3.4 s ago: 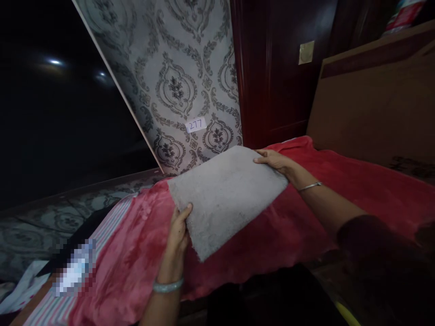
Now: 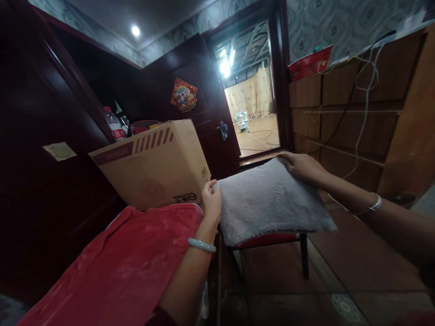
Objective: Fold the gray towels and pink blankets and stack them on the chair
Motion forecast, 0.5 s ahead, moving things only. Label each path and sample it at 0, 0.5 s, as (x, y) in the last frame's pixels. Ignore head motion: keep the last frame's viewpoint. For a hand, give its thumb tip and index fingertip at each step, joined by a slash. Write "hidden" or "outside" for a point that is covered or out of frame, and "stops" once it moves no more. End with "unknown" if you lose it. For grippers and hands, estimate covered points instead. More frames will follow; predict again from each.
left hand: (220, 186)/(216, 179) (253, 207)/(238, 177)
right hand: (281, 162)/(277, 157) (267, 202)/(254, 171)

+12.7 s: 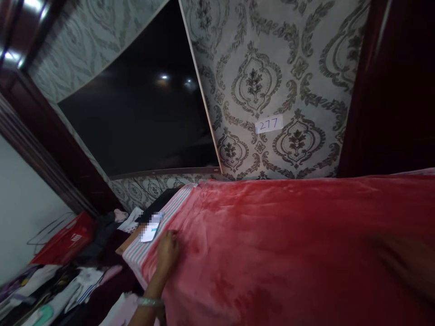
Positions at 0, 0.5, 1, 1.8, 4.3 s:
pink plush blanket: (306, 249) (289, 225) (282, 225) (280, 220) (332, 218)

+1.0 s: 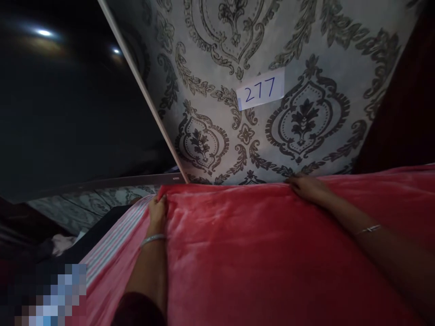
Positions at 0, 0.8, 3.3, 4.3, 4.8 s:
pink plush blanket: (285, 258) (286, 257) (367, 248) (369, 253) (382, 248)
right hand: (290, 185)/(285, 183) (290, 182)/(284, 178) outside outside outside

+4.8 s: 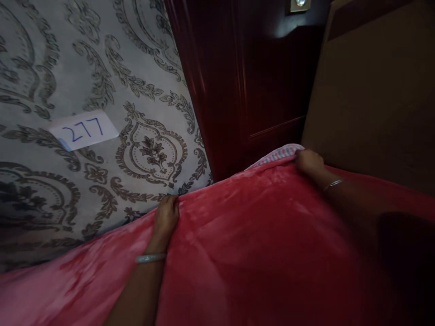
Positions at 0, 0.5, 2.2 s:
pink plush blanket: (231, 254) (227, 256) outside
left hand: (174, 202)/(178, 197) (189, 207)/(188, 202) unknown

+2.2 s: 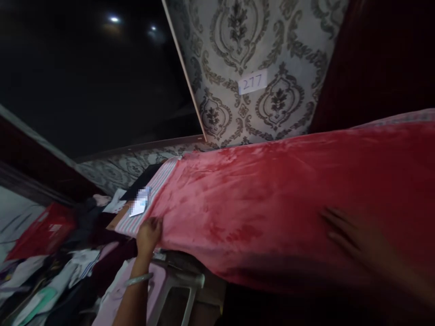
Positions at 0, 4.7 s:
pink plush blanket: (299, 204) (277, 189)
left hand: (159, 218)/(157, 220) (202, 188)/(200, 178)
right hand: (329, 228)/(318, 213) (334, 210)/(328, 191)

